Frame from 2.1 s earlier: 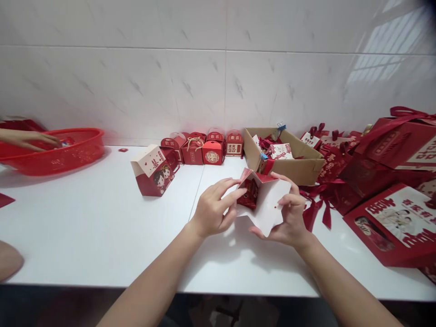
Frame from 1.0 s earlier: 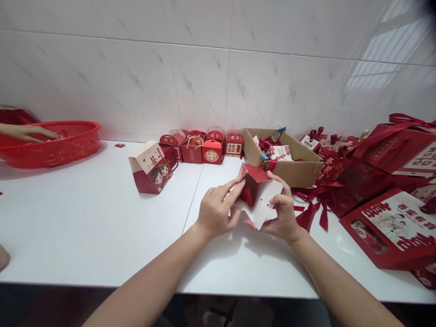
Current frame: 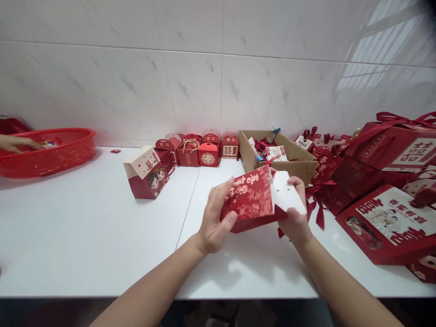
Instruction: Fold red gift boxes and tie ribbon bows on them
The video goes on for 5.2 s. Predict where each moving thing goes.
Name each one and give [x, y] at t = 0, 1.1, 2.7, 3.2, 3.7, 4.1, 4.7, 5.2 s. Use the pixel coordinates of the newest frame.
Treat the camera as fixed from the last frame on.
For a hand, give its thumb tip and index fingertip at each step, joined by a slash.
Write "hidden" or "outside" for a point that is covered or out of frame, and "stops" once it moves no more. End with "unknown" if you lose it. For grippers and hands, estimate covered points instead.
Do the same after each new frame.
red floral gift box with gold characters: [255, 199] [243, 225] [243, 231] [247, 221] [245, 225] [220, 190] [235, 188] [235, 188]
gold handle strap: hidden hidden hidden hidden hidden [329, 107] [377, 107] [327, 179]
left hand: [233, 210]/[234, 180] [231, 197]/[231, 198] [244, 204]/[243, 192] [242, 204]/[239, 191] [242, 206]/[239, 191] [214, 171]/[210, 164] [265, 134]/[288, 113] [249, 143]/[280, 134]
right hand: [284, 207]/[285, 184] [264, 198]/[257, 192] unknown

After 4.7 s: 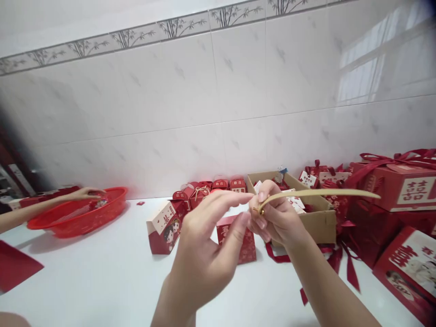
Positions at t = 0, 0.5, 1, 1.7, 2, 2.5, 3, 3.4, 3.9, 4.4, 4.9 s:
red floral gift box with gold characters: [244, 243] [244, 243] [244, 243] [244, 243] [244, 243] [244, 243] [244, 243] [244, 243] [244, 243] [244, 243] [234, 235]
gold handle strap: [317, 193] [292, 254] [301, 237] [293, 256] [289, 274] [284, 265] [297, 248] [259, 250] [270, 257] [268, 262] [260, 234]
left hand: [243, 217]/[254, 204] [238, 218]/[255, 214] [245, 211]/[251, 200] [255, 242]/[248, 232] [259, 258]/[246, 247] [253, 235]/[244, 233] [237, 214]/[242, 217] [230, 212]/[236, 219] [238, 223]/[249, 223] [233, 219]/[240, 210] [226, 214]/[231, 214]
right hand: [263, 203]/[261, 204] [256, 217]/[255, 212] [249, 207]/[252, 206] [259, 245]/[258, 237] [265, 256]/[248, 263] [258, 237]/[251, 237] [251, 221]/[242, 213] [254, 224]/[244, 230] [257, 226]/[247, 235] [251, 222]/[244, 225] [248, 211]/[241, 212]

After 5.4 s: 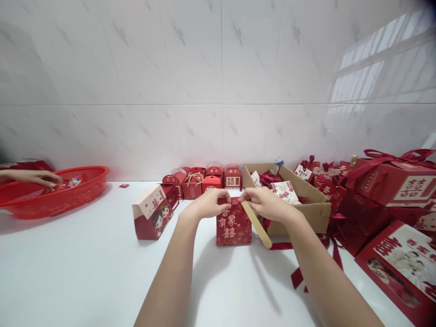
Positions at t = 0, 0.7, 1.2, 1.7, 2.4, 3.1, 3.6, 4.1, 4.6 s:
red floral gift box with gold characters: [234, 223] [239, 216] [236, 195] [250, 189] [256, 191] [250, 195] [254, 196] [256, 197] [256, 190]
gold handle strap: [257, 224] [256, 225] [244, 232] [226, 180] [237, 200] [239, 204] [240, 207] [239, 206] [237, 211]
left hand: [225, 206]/[229, 206] [231, 199]/[235, 193] [246, 202]/[250, 188] [228, 184]/[241, 169] [241, 195]/[250, 189] [238, 200]/[251, 199] [243, 203]/[255, 203] [244, 201]/[257, 201] [243, 207]/[254, 207]
right hand: [250, 202]/[242, 205] [249, 193]/[244, 196] [254, 191]/[256, 195] [251, 202]/[249, 213] [256, 206]/[248, 216] [256, 208]/[251, 218] [257, 209]/[255, 221] [258, 207]/[256, 215] [260, 206]/[257, 216]

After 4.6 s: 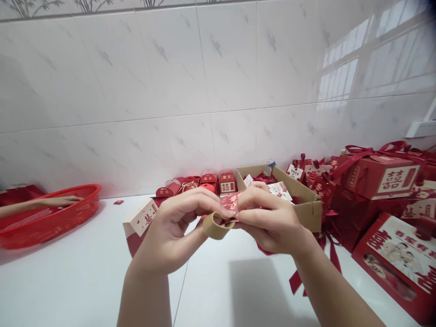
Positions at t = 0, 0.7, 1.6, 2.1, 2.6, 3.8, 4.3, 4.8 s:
red floral gift box with gold characters: [232, 203] [240, 197] [233, 202] [229, 211] [213, 236] [282, 166] hidden hidden
gold handle strap: [215, 226] [244, 225] [235, 216] [229, 188] [208, 185] hidden hidden hidden
red and cream gift box with cartoon couple: [140, 226] [140, 226] [140, 226] [140, 226] [140, 226] [140, 226] [140, 226] [146, 234]
left hand: [221, 221]/[230, 221] [229, 212]/[235, 217] [231, 211]/[233, 212] [223, 200]/[218, 193] [211, 201]/[205, 185] [164, 192]/[103, 145] unknown
right hand: [241, 217]/[237, 229] [246, 204]/[246, 198] [243, 203]/[243, 207] [235, 198]/[239, 199] [228, 211]/[227, 196] [285, 142]/[283, 142] [271, 180]/[266, 178] [284, 193]/[285, 191]

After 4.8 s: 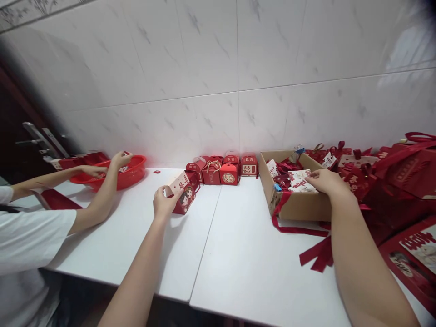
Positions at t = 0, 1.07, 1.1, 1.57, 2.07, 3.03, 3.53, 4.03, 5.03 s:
red and cream gift box with cartoon couple: [180, 194] [245, 214] [245, 214] [245, 214] [250, 217] stops
left hand: [181, 191]/[171, 191] [239, 197]/[238, 195] [239, 197]/[238, 194] [241, 198]/[235, 196] [245, 201]/[239, 199] [245, 200]/[238, 199] [245, 200]/[239, 199] [245, 201]/[239, 200] [246, 203]/[241, 202]
right hand: [307, 178]/[308, 176] [250, 196]/[246, 200] [251, 196]/[246, 201] [279, 167]/[273, 162] [306, 185]/[302, 174] [272, 170]/[274, 168] unknown

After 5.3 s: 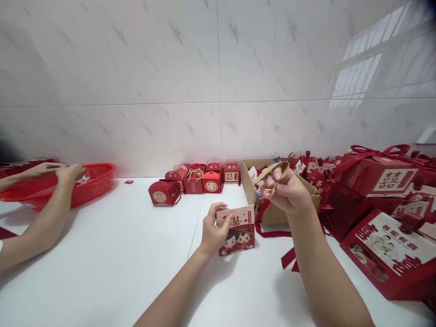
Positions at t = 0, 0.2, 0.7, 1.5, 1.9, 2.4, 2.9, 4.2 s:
red and cream gift box with cartoon couple: [236, 230] [237, 228] [237, 228] [237, 228] [237, 228] [237, 228] [237, 231] [237, 239]
gold handle strap: [270, 172] [271, 178] [285, 186] [273, 189] [275, 196] [267, 207] [252, 226] [244, 242]
left hand: [232, 214]/[227, 207] [235, 206]/[227, 193] [262, 201]/[271, 199] [249, 190]/[250, 195] [250, 189]/[252, 193] [226, 212]/[212, 183] [232, 222]/[224, 200] [225, 236]/[233, 228]
right hand: [275, 188]/[276, 183] [275, 194]/[277, 190] [281, 193]/[283, 201] [258, 196]/[257, 193] [259, 198]/[259, 195] [256, 215]/[255, 213] [244, 229]/[242, 228] [246, 240]/[249, 242]

